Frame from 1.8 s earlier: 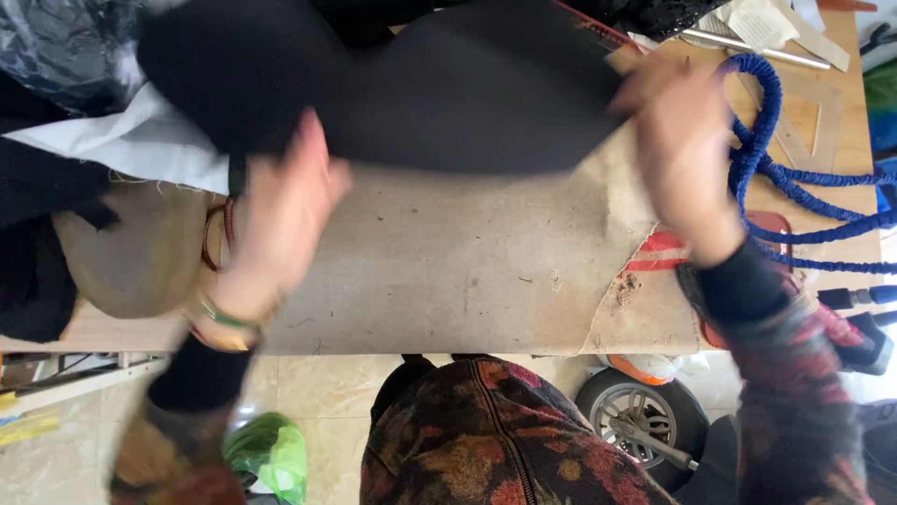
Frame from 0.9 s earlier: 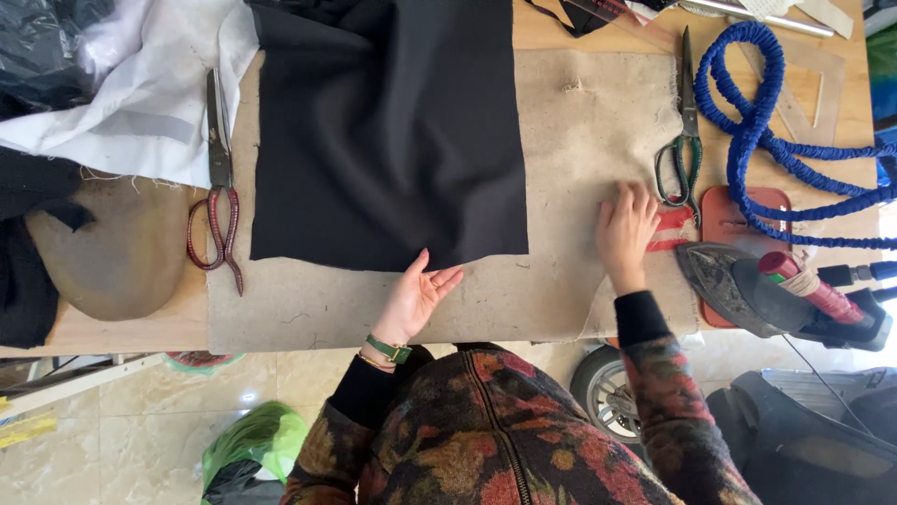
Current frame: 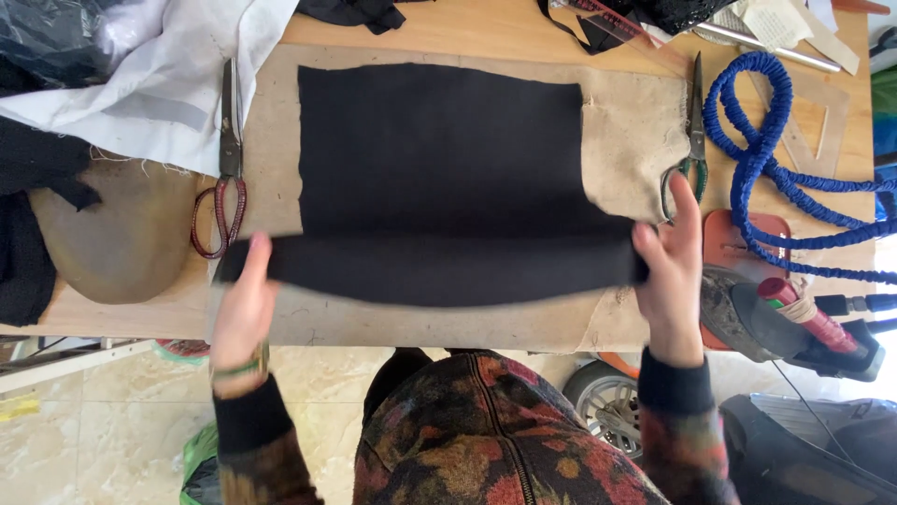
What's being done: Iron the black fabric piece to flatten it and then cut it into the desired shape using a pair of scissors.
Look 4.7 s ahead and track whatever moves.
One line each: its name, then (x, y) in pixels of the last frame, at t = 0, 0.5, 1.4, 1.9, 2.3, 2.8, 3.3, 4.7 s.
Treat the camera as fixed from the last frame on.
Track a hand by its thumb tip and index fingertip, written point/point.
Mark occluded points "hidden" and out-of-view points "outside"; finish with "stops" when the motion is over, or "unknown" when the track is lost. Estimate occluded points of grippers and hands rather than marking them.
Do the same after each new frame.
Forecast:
black fabric piece: (440, 189) (418, 94) (427, 163) stops
steam iron with red handle and blue hose: (785, 320) (785, 320) (785, 320) (785, 320) (775, 303) (770, 311) (603, 268) (519, 239)
left hand: (254, 264)/(285, 258) (170, 175)/(122, 84) (381, 277)/(362, 257) (454, 280)/(461, 285) (466, 287)/(458, 291) (462, 274)/(454, 284) (451, 293)/(449, 283) (400, 295)/(394, 269)
right hand: (649, 231)/(682, 190) (741, 83)/(751, 79) (649, 258)/(657, 246) (769, 294)/(803, 281) (769, 299)/(786, 281) (752, 322)/(779, 316) (584, 275)/(610, 240) (537, 257)/(555, 223)

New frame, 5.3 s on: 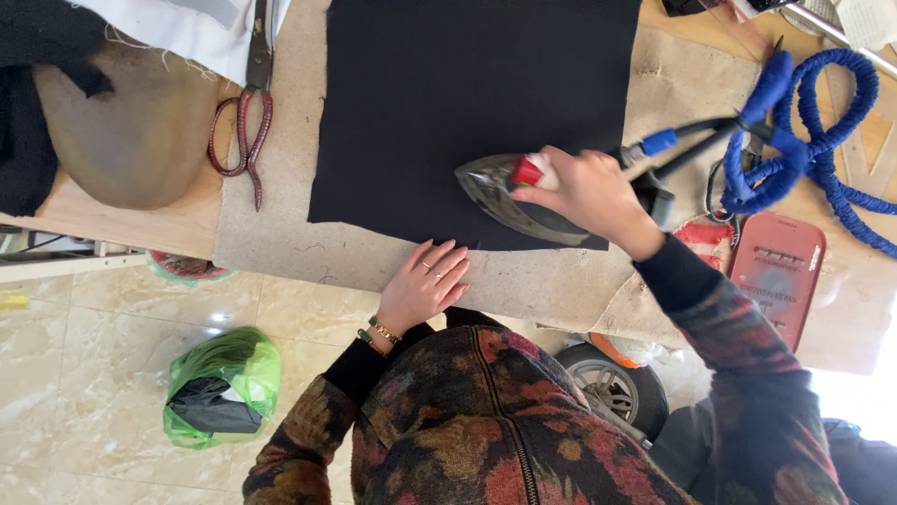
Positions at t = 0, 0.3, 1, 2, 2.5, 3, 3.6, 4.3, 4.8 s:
steam iron with red handle and blue hose: (554, 196) (507, 209) (522, 234) (528, 235) (528, 235) (528, 236) (521, 236) (514, 237) (511, 236)
left hand: (469, 287)/(470, 261) (467, 284)/(466, 269) (367, 219)/(366, 210) (423, 233)/(424, 224) (427, 232)/(428, 226) (429, 233)/(429, 226) (367, 177)/(377, 171) (346, 166)/(359, 159) (363, 202)/(354, 189)
right hand: (518, 202)/(546, 169) (470, 228)/(489, 189) (478, 266)/(498, 223) (478, 260)/(493, 222) stops

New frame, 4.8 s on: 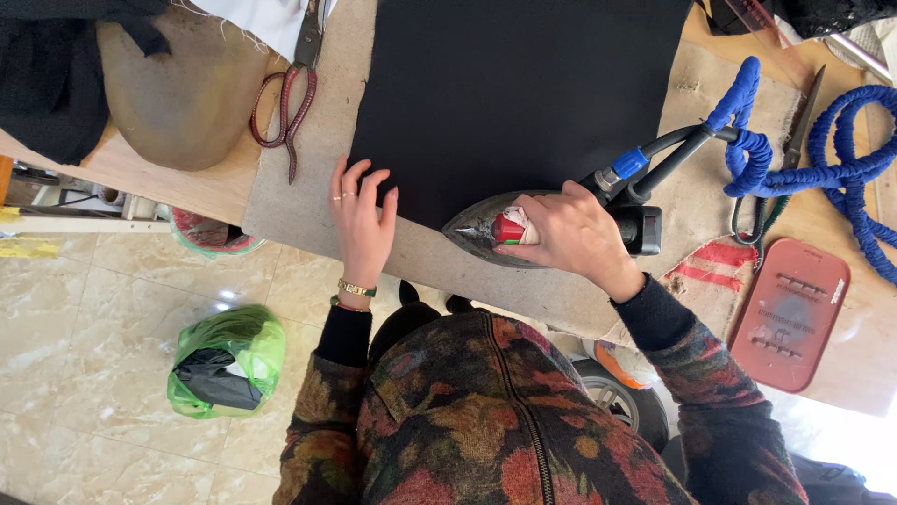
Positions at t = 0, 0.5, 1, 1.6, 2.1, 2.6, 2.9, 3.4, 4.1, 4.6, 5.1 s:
steam iron with red handle and blue hose: (541, 230) (542, 231) (542, 231) (542, 231) (542, 232) (543, 231) (544, 231) (542, 231) (545, 229) (628, 227) (631, 227)
left hand: (393, 187)/(387, 174) (394, 191)/(376, 171) (395, 190)/(378, 171) (394, 192)/(379, 171) (395, 191)/(380, 171) (395, 191)/(380, 171) (394, 190)/(369, 169) (395, 190)/(369, 168) stops
right hand: (505, 250)/(519, 215) (504, 253)/(519, 214) (506, 251)/(519, 215) (505, 252)/(519, 216) (505, 252)/(520, 215) (506, 251)/(519, 214) (506, 252)/(520, 215) (505, 252)/(522, 215) (507, 255)/(529, 218) (593, 238)/(631, 216) (595, 231)/(628, 212)

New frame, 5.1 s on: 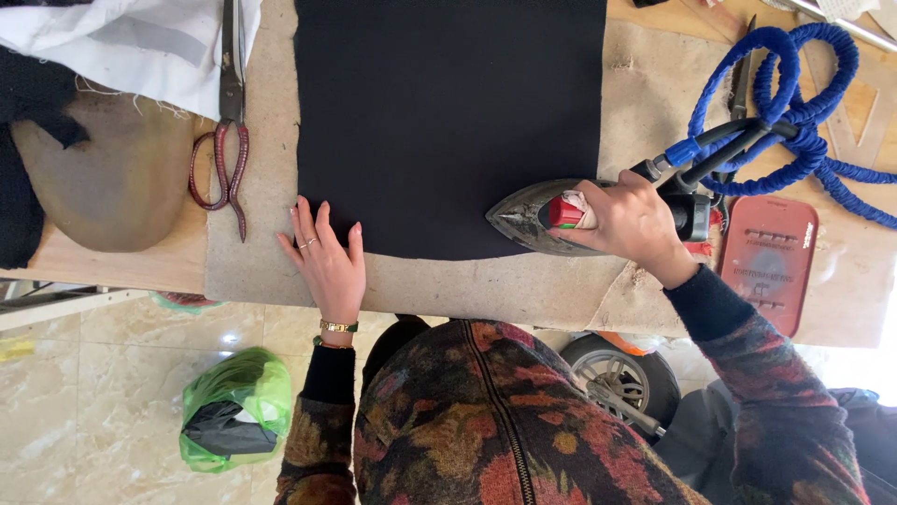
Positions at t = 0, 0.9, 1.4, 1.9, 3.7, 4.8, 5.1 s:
steam iron with red handle and blue hose: (589, 219) (589, 216) (579, 217) (450, 214) (354, 180) (357, 197) (357, 208)
left hand: (359, 223)/(326, 204) (321, 227)/(303, 226) (295, 232)/(286, 229) (279, 243)/(274, 231) unknown
right hand: (555, 229)/(583, 204) (561, 227)/(589, 201) (554, 230)/(575, 203) (413, 233)/(425, 196) (315, 180)/(341, 126) (319, 208)/(335, 163) (310, 213)/(328, 175)

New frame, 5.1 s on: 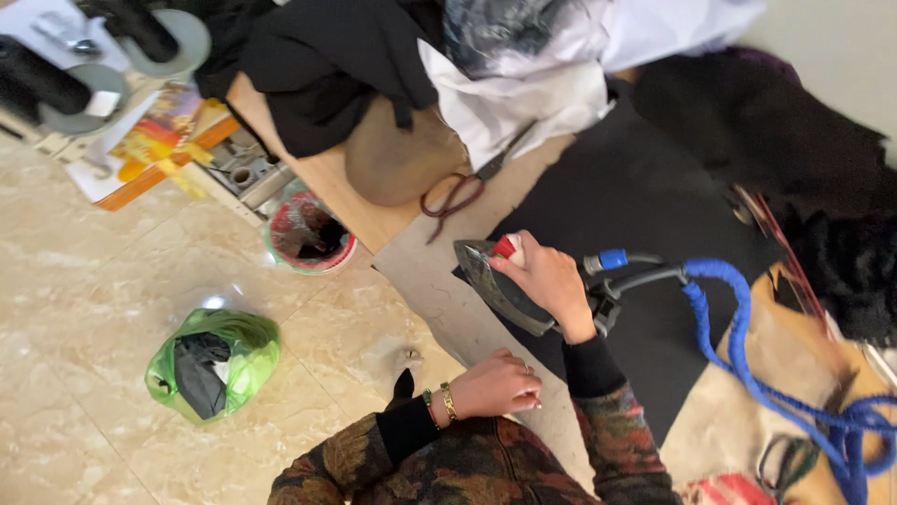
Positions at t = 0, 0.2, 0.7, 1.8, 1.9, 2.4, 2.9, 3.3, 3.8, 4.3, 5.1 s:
steam iron with red handle and blue hose: (521, 285) (519, 288) (518, 279) (614, 368) (614, 367) (624, 380) (676, 418) stops
left hand: (540, 405)/(528, 402) (538, 413)/(533, 407) (543, 423)/(537, 418) (533, 294)/(541, 263) stops
right hand: (493, 264)/(518, 252) (494, 268)/(514, 252) (489, 259)/(511, 241) (575, 366)/(603, 349) (576, 367)/(602, 350) (588, 378)/(608, 354) (640, 416)/(670, 409) stops

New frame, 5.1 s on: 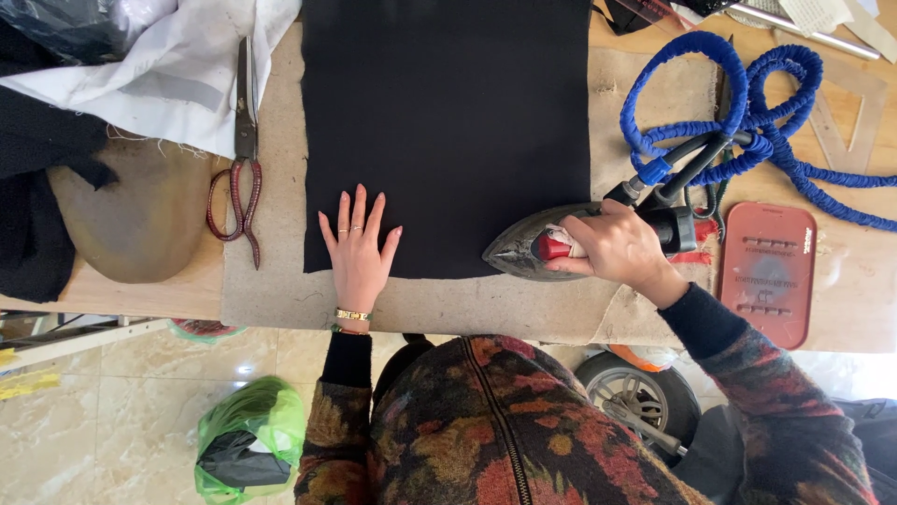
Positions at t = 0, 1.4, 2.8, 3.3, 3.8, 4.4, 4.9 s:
steam iron with red handle and blue hose: (579, 244) (564, 205) (490, 200) (396, 180) stops
left hand: (401, 226)/(383, 196) (424, 243)/(408, 206) (444, 265)/(446, 259) (431, 261)/(429, 248) (384, 247)/(356, 229) (332, 222)/(319, 213) (326, 227)/(317, 212)
right hand: (547, 266)/(570, 235) (529, 188)/(558, 169) (451, 218)/(470, 182) (340, 190)/(362, 149) (337, 185)/(358, 141) stops

